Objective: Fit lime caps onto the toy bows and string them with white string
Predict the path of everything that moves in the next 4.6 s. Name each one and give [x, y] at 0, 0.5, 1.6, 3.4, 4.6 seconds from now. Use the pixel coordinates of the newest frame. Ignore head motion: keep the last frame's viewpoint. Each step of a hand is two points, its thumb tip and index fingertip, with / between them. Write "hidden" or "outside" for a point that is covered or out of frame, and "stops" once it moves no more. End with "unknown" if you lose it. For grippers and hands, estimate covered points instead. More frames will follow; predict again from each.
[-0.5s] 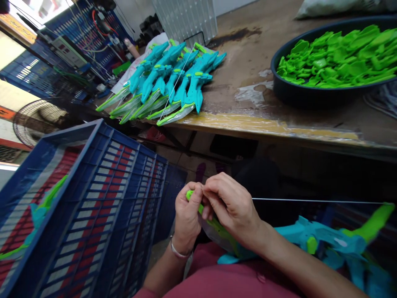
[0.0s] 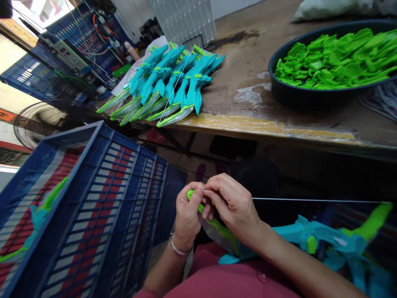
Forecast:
teal and lime toy bow: [304, 236] [304, 235] [307, 235] [333, 246] [218, 47]
white bow string: [292, 199] [290, 200] [292, 198] [359, 199] [187, 16]
left hand: [201, 187]/[204, 196] [200, 185]/[203, 200] [204, 184]/[205, 199] [183, 154]/[194, 169] [169, 135]/[173, 121]
right hand: [208, 189]/[206, 196] [210, 186]/[208, 196] [220, 193]/[218, 201] [218, 226]/[224, 197] [195, 131]/[174, 128]

